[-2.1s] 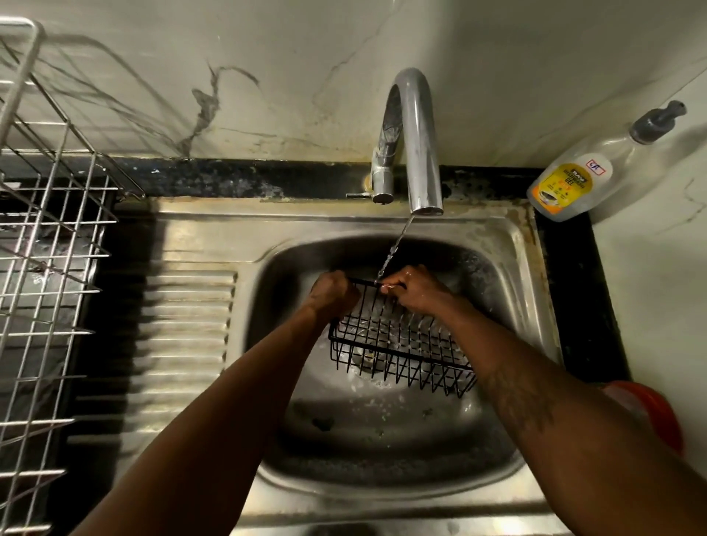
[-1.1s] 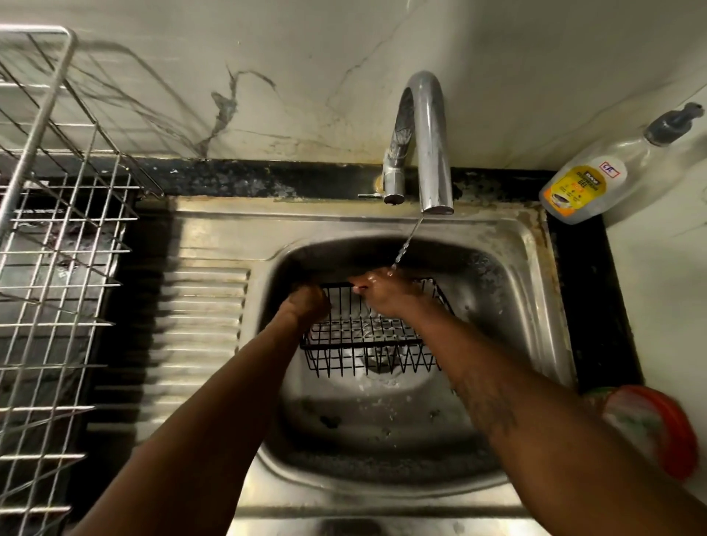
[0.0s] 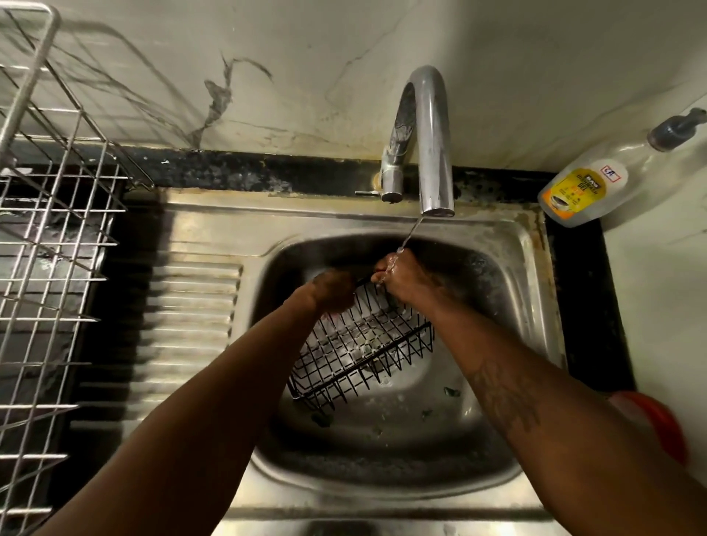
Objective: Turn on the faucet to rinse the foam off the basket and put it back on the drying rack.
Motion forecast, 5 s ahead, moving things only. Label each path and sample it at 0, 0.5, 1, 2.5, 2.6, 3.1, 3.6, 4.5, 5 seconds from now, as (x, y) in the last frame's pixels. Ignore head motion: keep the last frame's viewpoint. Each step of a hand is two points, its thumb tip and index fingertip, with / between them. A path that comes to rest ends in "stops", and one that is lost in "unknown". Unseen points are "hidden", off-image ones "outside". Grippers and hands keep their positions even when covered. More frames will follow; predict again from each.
black wire basket: (356, 345) (348, 365) (392, 357) (375, 353) (377, 353) (397, 358) (387, 321) (392, 302) (402, 304)
right hand: (380, 273)/(383, 274) (367, 271)/(366, 276) (398, 290)/(377, 272) (387, 291)/(377, 288) (371, 283)/(370, 286) (375, 278)/(378, 288) (409, 284)/(409, 269) (336, 302)/(330, 300) (358, 292)/(353, 292)

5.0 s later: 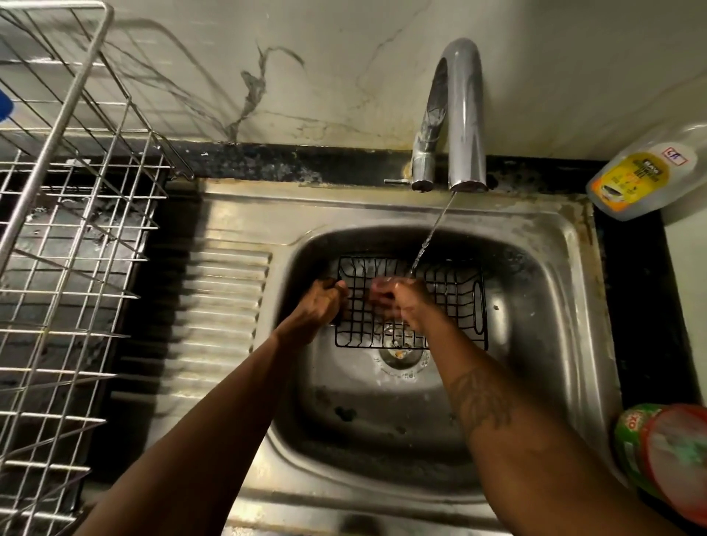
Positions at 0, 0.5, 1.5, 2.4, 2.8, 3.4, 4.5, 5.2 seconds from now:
black wire basket: (431, 301) (382, 314) (365, 332) (368, 337) (385, 311) (427, 291) (451, 296) (458, 297)
left hand: (342, 283)/(347, 297) (330, 279)/(337, 302) (307, 280)/(318, 318) (307, 284)/(315, 326) (331, 273)/(339, 309) (349, 267)/(354, 302) (362, 267)/(364, 298) (371, 265)/(368, 301)
right hand: (386, 287)/(380, 287) (393, 284)/(391, 289) (370, 285)/(366, 297) (366, 291)/(360, 301) (396, 288)/(391, 287) (387, 310)/(382, 304) (399, 291)/(393, 289) (396, 277)/(392, 277)

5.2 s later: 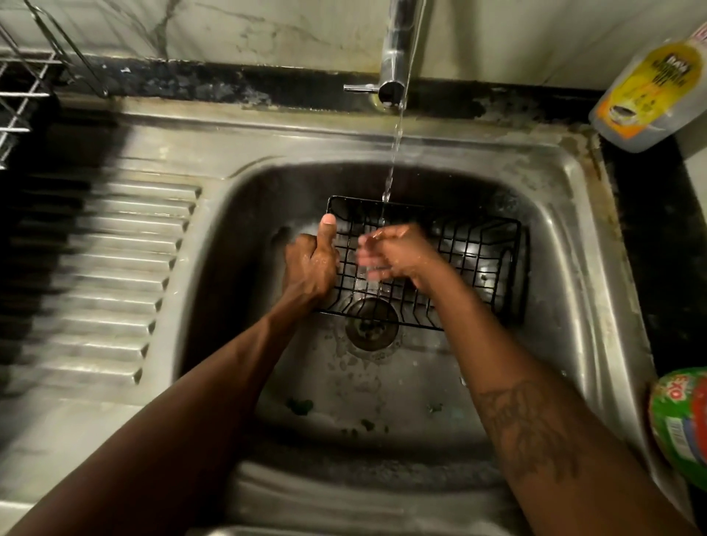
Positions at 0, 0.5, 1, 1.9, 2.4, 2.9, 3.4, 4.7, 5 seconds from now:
black wire basket: (440, 254) (362, 263) (353, 241) (349, 245) (352, 237) (373, 241) (439, 261) (455, 250) (450, 246)
left hand: (331, 210)/(330, 264) (288, 207)/(302, 259) (271, 189)/(275, 249) (270, 176)/(268, 239) (268, 182)/(266, 246) (285, 190)/(292, 250) (308, 219)/(317, 229) (330, 242)/(331, 239) (321, 239)/(323, 236)
right hand: (365, 236)/(361, 237) (369, 242)/(364, 238) (367, 248)/(364, 248) (368, 291)/(368, 298) (334, 263)/(327, 270) (360, 266)/(357, 273) (354, 226)/(350, 226) (343, 210)/(347, 194) (339, 219)/(351, 181)

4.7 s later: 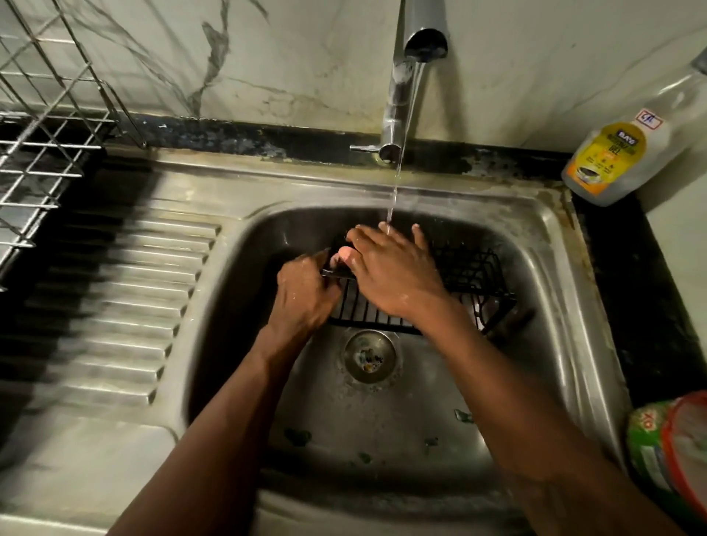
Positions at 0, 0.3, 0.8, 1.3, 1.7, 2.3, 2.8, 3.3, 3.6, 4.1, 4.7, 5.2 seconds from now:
black wire basket: (447, 287) (443, 284) (364, 300) (365, 305) (393, 324) (373, 289) (367, 279) (392, 297) (418, 326) (387, 334) (400, 297) (370, 287)
left hand: (334, 278)/(334, 275) (325, 275)/(327, 272) (315, 278)/(319, 265) (316, 274)/(320, 268) (330, 274)/(322, 273) (297, 270)/(296, 264) (282, 284)/(292, 269) (333, 261)/(329, 256) (341, 263)/(343, 268) (341, 218)/(375, 233) (367, 159)/(387, 202) (344, 150)/(354, 202)
right hand: (347, 249)/(350, 235) (343, 257)/(354, 225) (349, 271)/(347, 233) (366, 300)/(350, 256) (324, 282)/(314, 244) (375, 273)/(358, 241) (385, 268)/(368, 237) (327, 280)/(327, 238) (330, 287)/(365, 237) (362, 256)/(396, 236) (394, 176)/(400, 220) (348, 173)/(363, 219)

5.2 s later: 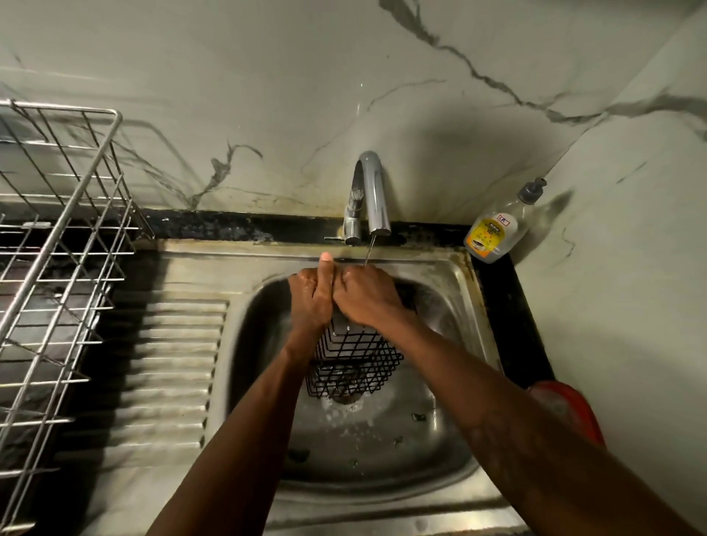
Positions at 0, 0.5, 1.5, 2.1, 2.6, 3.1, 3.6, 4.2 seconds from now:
black wire basket: (353, 343) (356, 321) (345, 311) (349, 329) (354, 314) (351, 330) (367, 326) (360, 325)
left hand: (328, 255)/(338, 289) (312, 251)/(331, 284) (301, 255)/(310, 274) (310, 246)/(325, 268) (322, 246)/(333, 267) (329, 272)/(337, 291) (307, 266)/(317, 294) (301, 264)/(313, 290)
right hand: (331, 268)/(344, 298) (329, 256)/(346, 282) (341, 252)/(351, 266) (325, 268)/(333, 273) (351, 249)/(367, 267) (348, 280)/(358, 309) (368, 284)/(389, 314) (371, 279)/(386, 316)

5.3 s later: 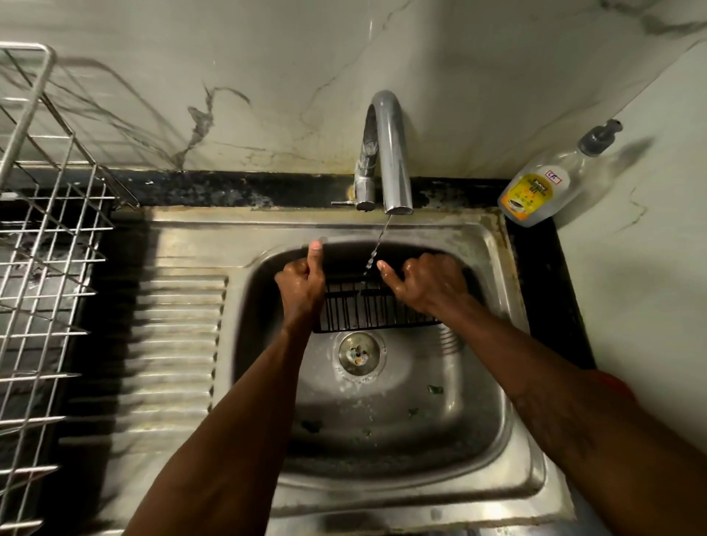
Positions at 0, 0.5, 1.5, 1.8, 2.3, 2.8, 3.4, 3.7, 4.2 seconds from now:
black wire basket: (381, 301) (373, 292) (371, 291) (373, 309) (387, 310) (394, 306) (372, 310) (377, 300) (353, 322)
left hand: (318, 244)/(326, 274) (323, 249)/(323, 269) (319, 202)/(339, 244) (334, 208)/(348, 250) (362, 215)/(364, 243) (398, 243)/(386, 254) (335, 227)/(346, 254) (330, 230)/(336, 256) (286, 253)/(296, 275)
right hand: (379, 261)/(417, 286) (357, 234)/(370, 260) (341, 223)/(356, 243) (351, 241)/(371, 263) (377, 243)/(378, 251) (398, 207)/(399, 230) (345, 225)/(351, 262) (421, 245)/(423, 273) (366, 250)/(362, 275)

